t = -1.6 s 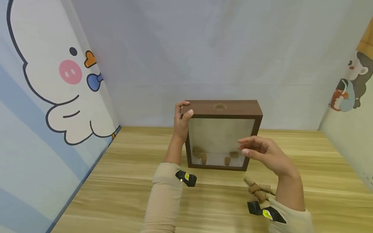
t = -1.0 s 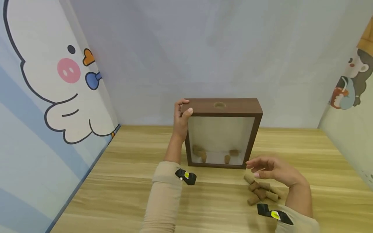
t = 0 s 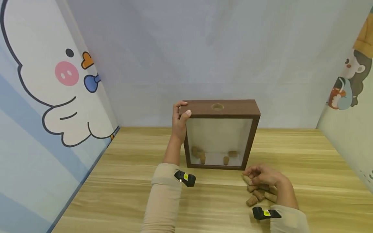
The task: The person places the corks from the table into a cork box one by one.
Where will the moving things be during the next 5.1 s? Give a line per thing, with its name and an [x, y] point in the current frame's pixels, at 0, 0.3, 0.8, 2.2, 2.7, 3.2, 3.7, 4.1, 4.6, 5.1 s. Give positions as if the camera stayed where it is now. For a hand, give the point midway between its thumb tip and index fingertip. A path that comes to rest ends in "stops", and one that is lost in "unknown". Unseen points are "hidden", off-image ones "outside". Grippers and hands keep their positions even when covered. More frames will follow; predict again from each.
light tan cork: [247, 179] [249, 176] [243, 162] [222, 100] [218, 103] [208, 155] stops
right hand: [241, 175] [243, 171] [237, 158] [217, 100] [213, 101] [232, 108] [236, 139] [237, 155] [246, 172] [253, 176]

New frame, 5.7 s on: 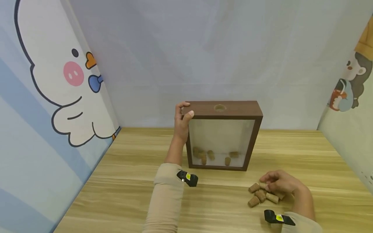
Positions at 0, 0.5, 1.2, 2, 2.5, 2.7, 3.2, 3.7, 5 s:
light tan cork: [264, 186] [258, 173] [237, 148] [227, 106] [220, 104] hidden hidden hidden hidden
right hand: [257, 181] [251, 168] [233, 145] [225, 107] [219, 103] [220, 103] [236, 125] [248, 151] [250, 180]

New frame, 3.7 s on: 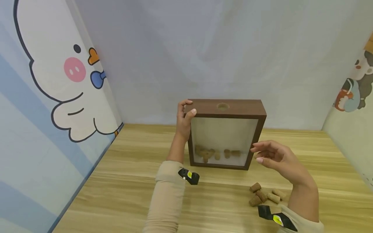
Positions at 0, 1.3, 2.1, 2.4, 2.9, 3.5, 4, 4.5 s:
brown cork: [255, 188] [255, 188] [258, 180] [252, 171] [241, 150] [232, 120] [225, 104] [223, 105]
right hand: [250, 151] [252, 180] [253, 176] [248, 167] [239, 147] [230, 116] [221, 98] [220, 99]

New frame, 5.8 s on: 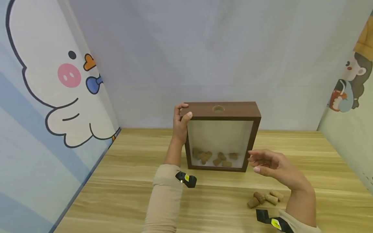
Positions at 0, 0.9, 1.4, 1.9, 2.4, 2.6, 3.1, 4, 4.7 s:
light tan cork: [277, 194] [277, 194] [277, 194] [277, 190] [258, 171] [247, 163] [236, 137] [221, 105] hidden
right hand: [246, 158] [271, 177] [270, 187] [267, 183] [250, 166] [242, 158] [232, 135] [219, 105] [223, 108]

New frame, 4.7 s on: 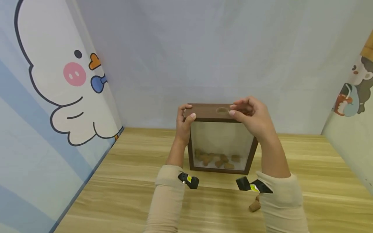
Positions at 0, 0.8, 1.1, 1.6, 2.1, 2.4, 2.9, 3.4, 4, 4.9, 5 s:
light tan cork: [274, 201] [274, 201] [274, 201] [274, 201] [274, 201] [274, 201] [274, 199] [262, 175] [244, 148] [232, 109] [226, 107]
right hand: [228, 109] [241, 152] [239, 162] [244, 174] [259, 183] [265, 192] [265, 192] [252, 170] [237, 146] [229, 110] [223, 106]

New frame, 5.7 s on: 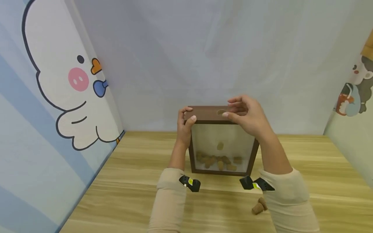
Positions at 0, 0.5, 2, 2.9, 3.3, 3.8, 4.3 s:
brown cork: [263, 203] [263, 203] [264, 201] [247, 174] [229, 151] [224, 113] [224, 108]
right hand: [222, 109] [242, 140] [258, 195] [240, 171] [223, 149] [220, 114] [220, 107]

